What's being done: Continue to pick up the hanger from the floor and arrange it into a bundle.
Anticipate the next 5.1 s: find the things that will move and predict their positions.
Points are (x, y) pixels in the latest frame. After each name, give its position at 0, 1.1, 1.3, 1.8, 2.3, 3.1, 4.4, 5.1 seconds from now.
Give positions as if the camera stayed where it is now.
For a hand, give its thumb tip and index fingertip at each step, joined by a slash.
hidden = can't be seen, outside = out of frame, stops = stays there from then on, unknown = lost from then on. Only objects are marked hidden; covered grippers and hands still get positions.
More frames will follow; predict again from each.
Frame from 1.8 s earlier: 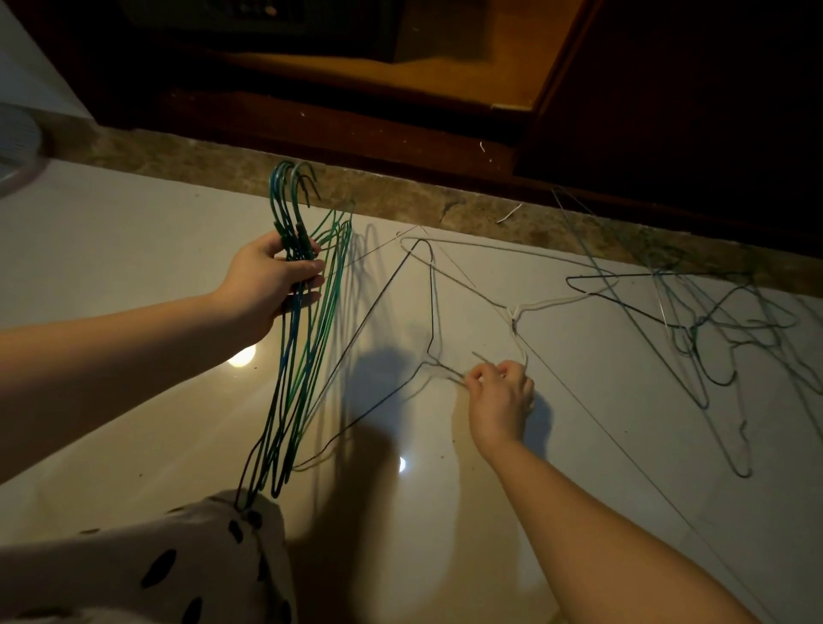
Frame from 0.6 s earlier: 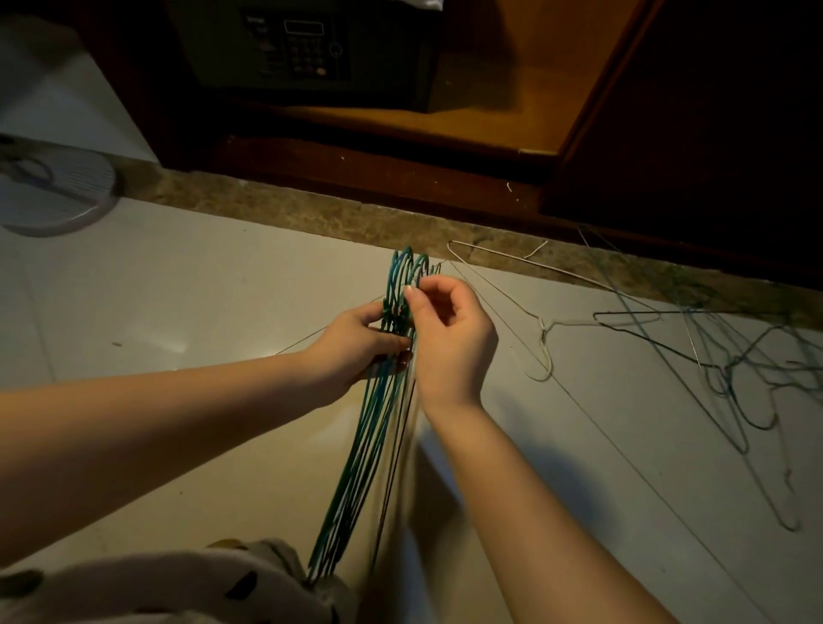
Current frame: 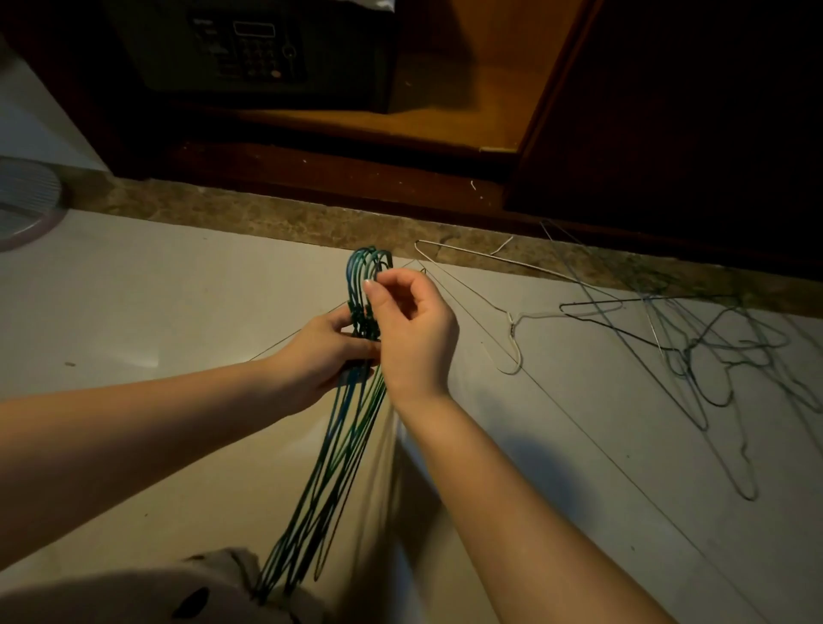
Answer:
bundle of green wire hangers: (341, 418) (332, 411) (332, 414) (331, 403) (336, 402) (461, 327) (368, 361) (347, 381)
white wire hanger: (514, 287) (512, 322) (516, 326) (417, 340) (374, 375) (515, 312) hidden hidden
teal wire hanger: (649, 328) (649, 328) (649, 328) hidden hidden hidden (488, 346) (478, 353)
left hand: (384, 354)/(398, 322) (370, 351)/(378, 332) (368, 347)/(374, 329) (365, 333)/(363, 314) (374, 329)/(372, 309) (513, 284)/(523, 267) (397, 310)/(404, 292) (372, 331)/(380, 315)
right hand: (371, 280)/(373, 272) (508, 416)/(510, 409) (486, 391)/(490, 387) (446, 264)/(443, 259) (396, 251)/(386, 253) (581, 224)/(571, 221) (499, 389)/(515, 390) (517, 403)/(506, 400)

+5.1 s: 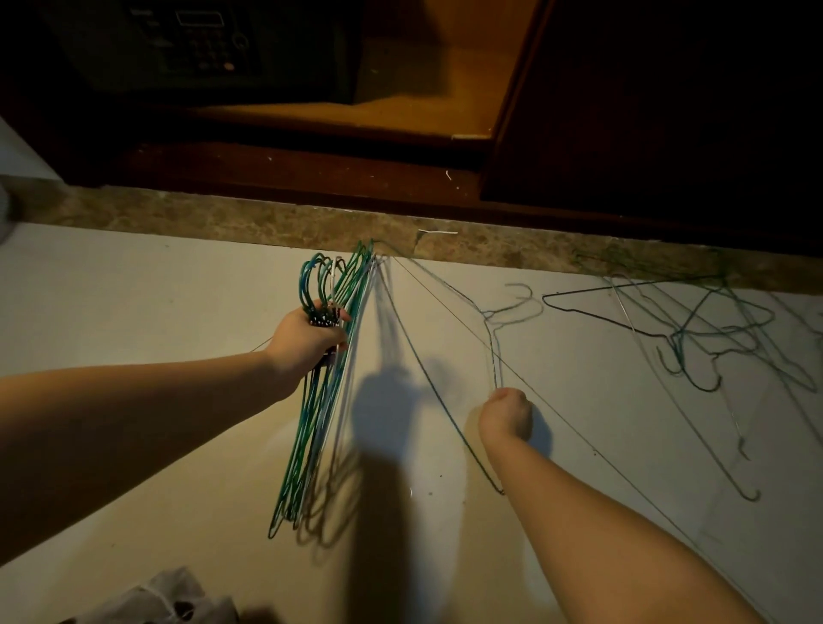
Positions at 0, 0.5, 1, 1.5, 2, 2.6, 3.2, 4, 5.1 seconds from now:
bundle of green wire hangers: (318, 392) (328, 389) (464, 294) (541, 330) (507, 379) (502, 413) (485, 411) (525, 368) (503, 257)
teal wire hanger: (457, 354) (453, 309) (511, 275) (618, 352) (564, 394) hidden hidden hidden hidden
gray wire hanger: (694, 396) (694, 396) (694, 396) (694, 396) (697, 377) (617, 403) (629, 421) (640, 307) (536, 234)
left hand: (342, 337)/(349, 320) (366, 337)/(365, 323) (479, 225)/(480, 211) (568, 238)/(545, 211) (525, 308)/(522, 295) (517, 347)/(516, 335) (501, 352)/(503, 340) (522, 291)/(518, 288) (490, 193)/(479, 180)
right hand: (502, 401)/(491, 398) (489, 351)/(483, 343) (519, 286)/(506, 283) (565, 338)/(561, 334) (682, 423)/(702, 408) (594, 504)/(570, 473) (619, 482)/(683, 473) (650, 354)/(642, 358) (540, 243)/(535, 250)

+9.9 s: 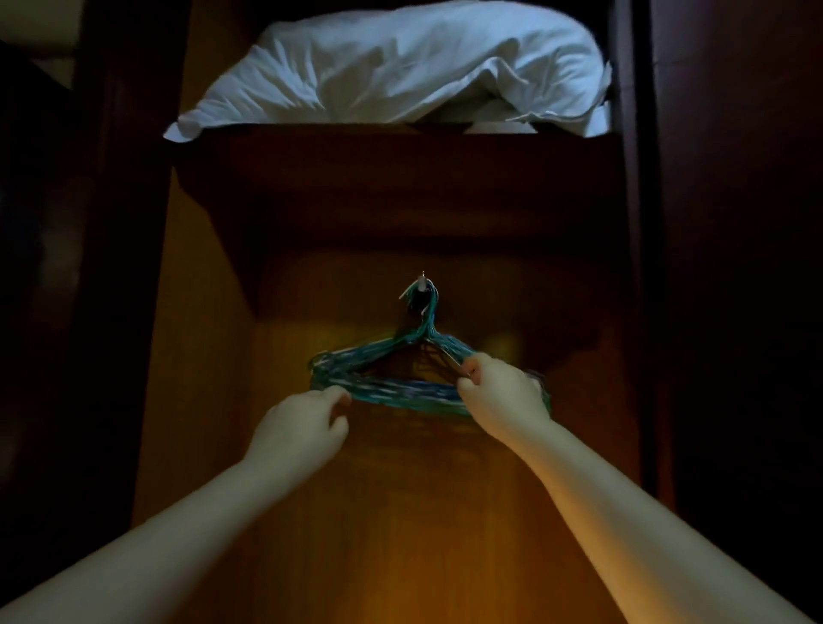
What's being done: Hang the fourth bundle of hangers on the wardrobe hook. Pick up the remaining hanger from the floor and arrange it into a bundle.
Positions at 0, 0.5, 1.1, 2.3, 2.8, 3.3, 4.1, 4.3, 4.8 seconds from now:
bundle of green wire hangers: (422, 363) (425, 412) hidden hidden hidden hidden hidden hidden hidden
left hand: (350, 403)/(357, 383) outside outside unknown
right hand: (462, 371)/(460, 359) outside outside unknown

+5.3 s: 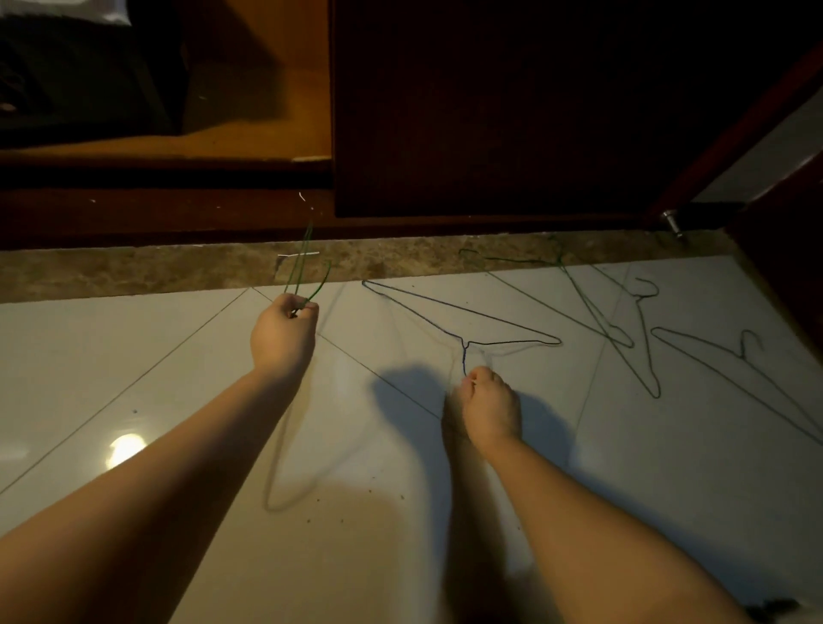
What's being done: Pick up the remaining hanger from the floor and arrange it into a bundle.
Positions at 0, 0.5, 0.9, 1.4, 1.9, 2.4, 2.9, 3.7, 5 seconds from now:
green wire hanger: (289, 335) (249, 348) (316, 371) (349, 365) (386, 378) (429, 390) (462, 382) (409, 410) (370, 413)
blue wire hanger: (463, 323) (392, 307) (343, 289) (368, 305) (413, 337) (531, 358) (697, 391) (619, 423) (541, 409)
dark wire hanger: (739, 377) (739, 377) (739, 377) (739, 377) (739, 377) (739, 377) (739, 377) (739, 377) (600, 358)
dark green wire hanger: (622, 319) (622, 319) (622, 319) (622, 319) (622, 319) (622, 319) (622, 319) (564, 321) (298, 367)
left hand: (308, 300)/(309, 302) (277, 291)/(285, 293) (328, 287)/(345, 290) (380, 291)/(387, 289) (409, 291)/(421, 290) (452, 304)/(471, 309) (484, 325)/(502, 334) (426, 328)/(447, 338) (375, 338)/(397, 340)
right hand: (472, 373)/(476, 378) (441, 261)/(440, 272) (343, 193)/(347, 205) (360, 288)/(343, 326) (385, 346)/(431, 315) (521, 368)/(522, 378) (704, 417)/(712, 440) (630, 457)/(649, 478) (547, 450)/(562, 486)

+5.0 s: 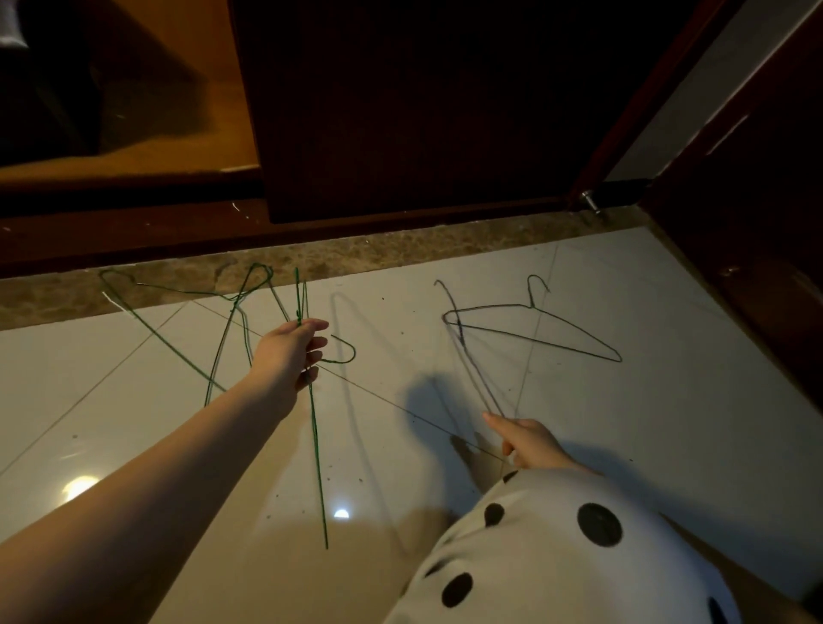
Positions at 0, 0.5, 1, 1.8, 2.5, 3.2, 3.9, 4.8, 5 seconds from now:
green wire hanger: (312, 399) (334, 404) (304, 328) (238, 369) (208, 395) (233, 399) (162, 311) (114, 329) (89, 346)
blue wire hanger: (482, 380) (438, 360) (330, 301) (255, 358) (215, 394) (239, 397) (179, 313) (130, 316) (107, 340)
dark wire hanger: (532, 327) (430, 335) (430, 335) (430, 335) (439, 341) (439, 350) (234, 208) (122, 305) (98, 333)
left hand: (310, 328)/(331, 327) (327, 318)/(344, 317) (316, 249)/(280, 234) (263, 266)/(271, 258) (237, 318)/(242, 311) (244, 321)/(249, 315) (168, 225)/(157, 223) (83, 235)/(75, 207) (84, 276)/(80, 260)
right hand: (484, 412)/(499, 441) (442, 374)/(435, 395) (322, 304)/(330, 325) (292, 327)/(283, 334) (374, 381)/(393, 377) (404, 386)/(415, 379) (222, 281)/(210, 275) (173, 321)/(155, 317) (220, 337)/(228, 324)

